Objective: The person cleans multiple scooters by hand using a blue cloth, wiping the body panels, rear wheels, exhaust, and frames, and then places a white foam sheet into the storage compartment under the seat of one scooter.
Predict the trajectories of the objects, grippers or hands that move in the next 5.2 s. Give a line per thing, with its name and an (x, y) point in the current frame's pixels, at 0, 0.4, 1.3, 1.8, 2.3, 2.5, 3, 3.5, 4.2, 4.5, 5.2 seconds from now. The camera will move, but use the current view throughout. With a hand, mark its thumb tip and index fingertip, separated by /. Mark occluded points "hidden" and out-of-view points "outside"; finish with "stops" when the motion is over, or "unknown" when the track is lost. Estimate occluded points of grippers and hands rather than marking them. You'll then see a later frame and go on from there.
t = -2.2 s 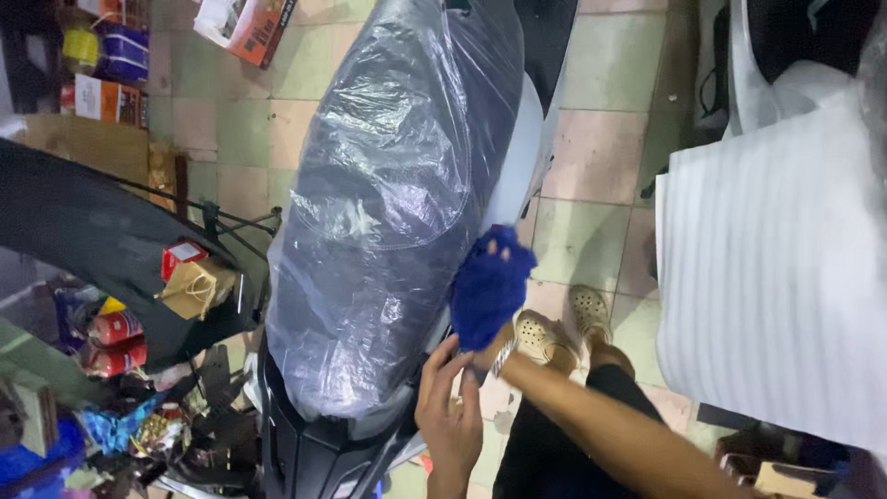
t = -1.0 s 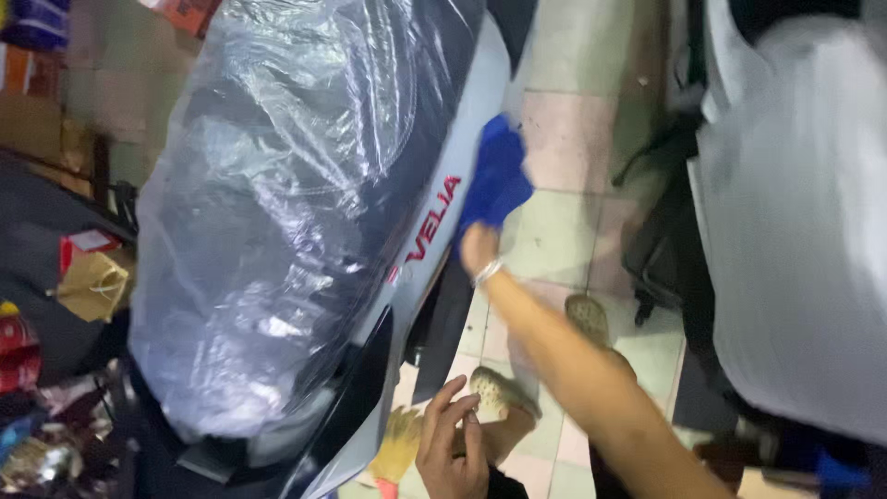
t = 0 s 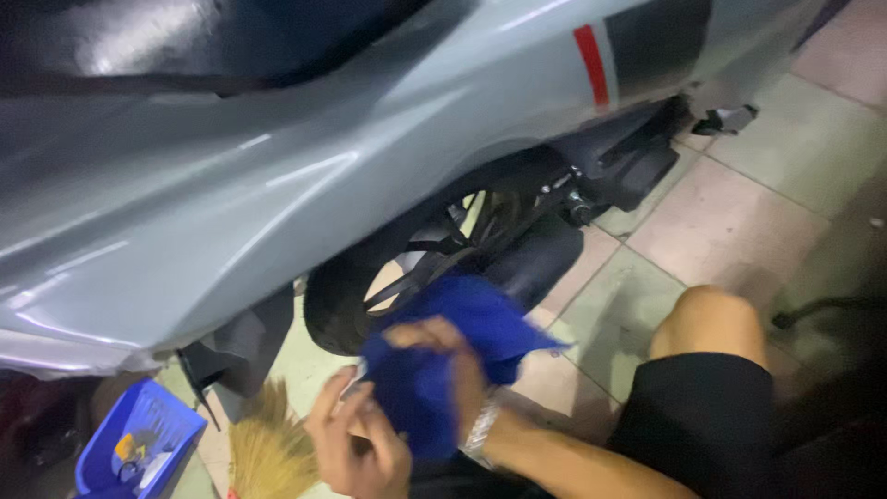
blue cloth: (446, 353) (595, 269) (477, 345) (654, 209) (560, 233) (556, 237) (569, 237) (489, 236) (504, 243) (427, 350) (483, 266)
left hand: (366, 394)/(365, 382) (381, 379)/(377, 367) (325, 445)/(312, 419) (422, 366)/(405, 348) (431, 346)/(428, 341) (432, 348)/(427, 343) (432, 371)/(427, 362) (438, 375)/(430, 365) (362, 461)/(358, 450) (335, 463)/(329, 452) (328, 431)/(326, 420)
right hand: (412, 361)/(406, 331) (497, 313)/(493, 279) (459, 385)/(445, 338) (614, 200)/(636, 175) (522, 271)/(537, 233) (484, 292)/(483, 262) (571, 237)/(568, 255) (401, 276)/(402, 272) (525, 235)/(528, 247) (390, 400)/(382, 374) (437, 282)/(438, 268)

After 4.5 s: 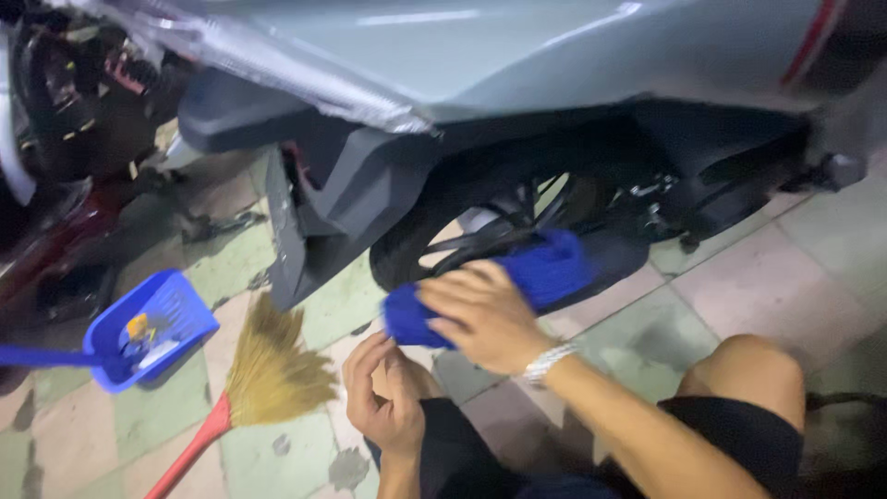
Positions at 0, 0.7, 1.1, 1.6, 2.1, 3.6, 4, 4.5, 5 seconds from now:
blue cloth: (492, 288) (550, 241) (479, 258) (532, 240) (435, 325) (609, 172) (403, 218) (345, 308) (260, 178)
left hand: (390, 355)/(389, 343) (387, 330)/(388, 319) (379, 277)/(435, 275) (380, 346)/(389, 336) (372, 349)/(357, 331) (518, 200)/(546, 154) (360, 283)/(343, 259) (223, 236)/(195, 229) (283, 175)/(262, 130)
right hand: (446, 322)/(444, 299) (504, 243)/(506, 233) (478, 262)/(479, 232) (564, 251)/(558, 214) (443, 330)/(449, 285) (624, 170)/(678, 163) (356, 263)/(312, 223) (361, 303)/(374, 258) (270, 237)/(295, 198)

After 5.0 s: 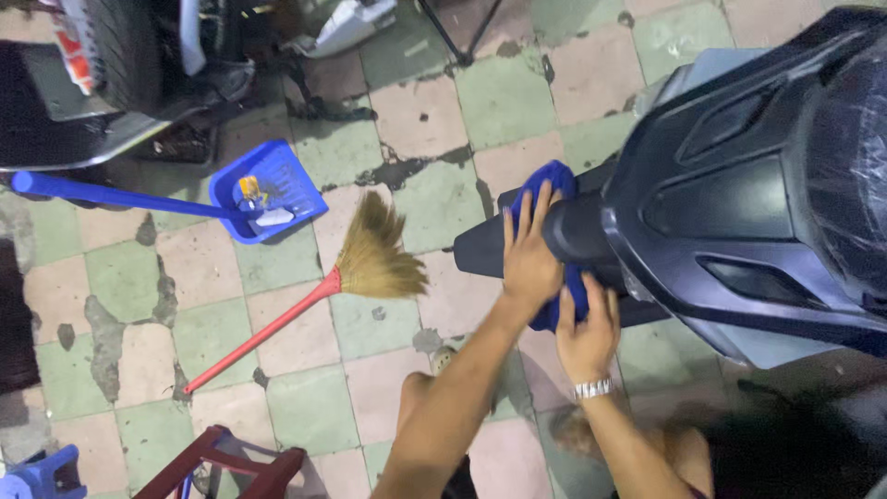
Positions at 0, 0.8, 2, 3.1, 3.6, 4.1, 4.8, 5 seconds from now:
blue cloth: (552, 243) (567, 274) (503, 237) (496, 283) (551, 194) (591, 170) (559, 379) outside
left hand: (566, 243)/(555, 201) (551, 252)/(547, 252) (482, 216)/(485, 213) (494, 271)/(483, 280) (572, 203)/(580, 189) (599, 196)/(601, 191) (587, 412)/(556, 404) outside
right hand: (563, 294)/(584, 276) (612, 327)/(626, 315) (500, 276)/(520, 248) (488, 354)/(523, 331) (505, 272)/(491, 274) (508, 262)/(499, 261) (605, 424)/(589, 401) outside

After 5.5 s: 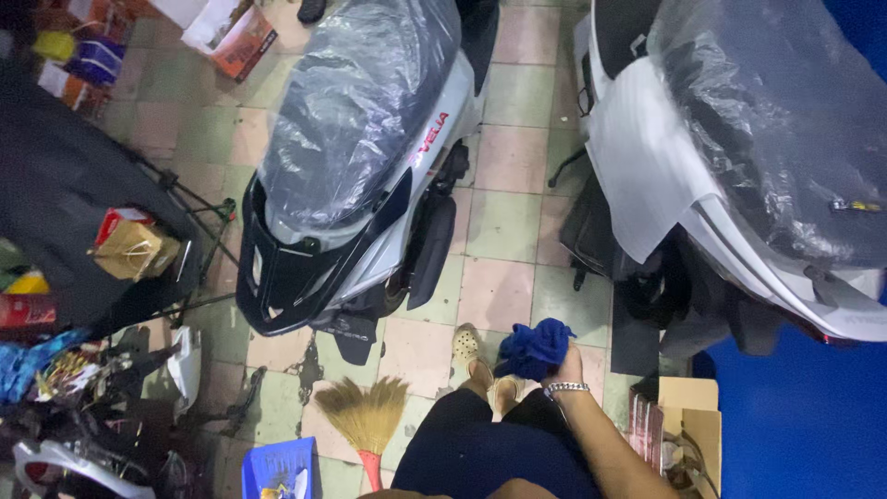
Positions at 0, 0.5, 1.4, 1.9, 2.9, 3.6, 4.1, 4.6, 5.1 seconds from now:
blue cloth: (535, 349) (518, 271) (459, 92) (482, 42) outside outside outside (479, 35) (489, 17)
left hand: (504, 419)/(507, 360) (461, 258)/(456, 200) (452, 123)/(444, 112) (483, 57)/(475, 39) outside outside outside (486, 51)/(481, 56) (498, 21)/(491, 11)
right hand: (559, 331)/(544, 330) (551, 261)/(533, 257) (449, 125)/(455, 95) (488, 57)/(486, 50) outside outside outside (488, 50)/(484, 47) (497, 20)/(499, 6)

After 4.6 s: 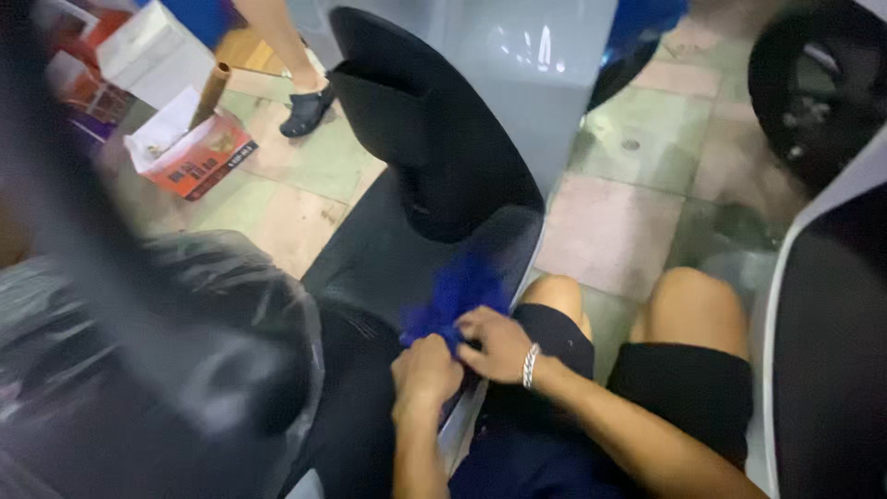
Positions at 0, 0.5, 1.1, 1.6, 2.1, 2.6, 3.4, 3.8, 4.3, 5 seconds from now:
blue cloth: (455, 302) (496, 253) (511, 266) (513, 282) (441, 437) outside outside outside outside outside
left hand: (456, 347)/(448, 349) (510, 272)/(500, 246) (504, 270)/(499, 250) (495, 305)/(487, 281) (419, 486)/(408, 475) outside outside outside outside unknown
right hand: (464, 344)/(463, 326) (515, 258)/(525, 230) (537, 259)/(517, 257) (543, 256)/(540, 260) (434, 437)/(462, 427) outside/(344, 449) outside/(416, 485) outside outside outside

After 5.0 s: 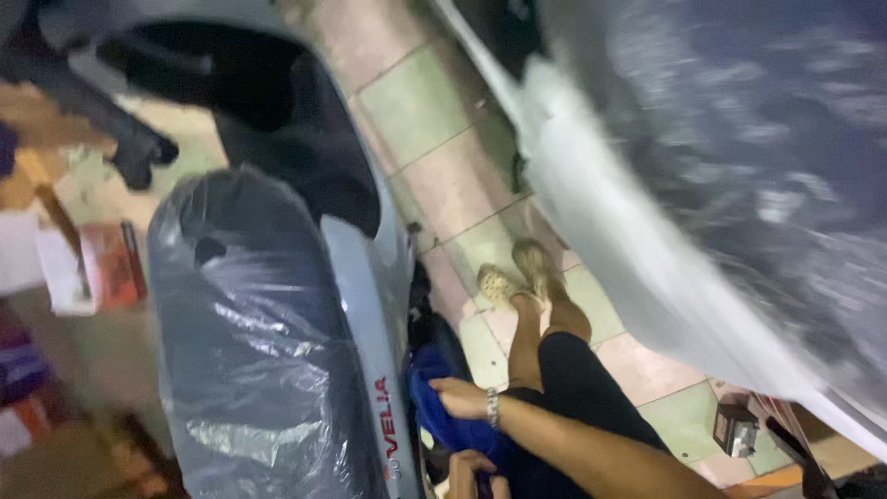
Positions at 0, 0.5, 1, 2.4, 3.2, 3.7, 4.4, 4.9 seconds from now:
blue cloth: (446, 402) (630, 361) (732, 364) outside outside outside outside outside
left hand: (494, 471)/(485, 466) (713, 465)/(711, 449) outside outside outside outside outside outside
right hand: (426, 396)/(421, 392) (592, 385)/(573, 373) (692, 416)/(685, 382) outside outside outside outside outside

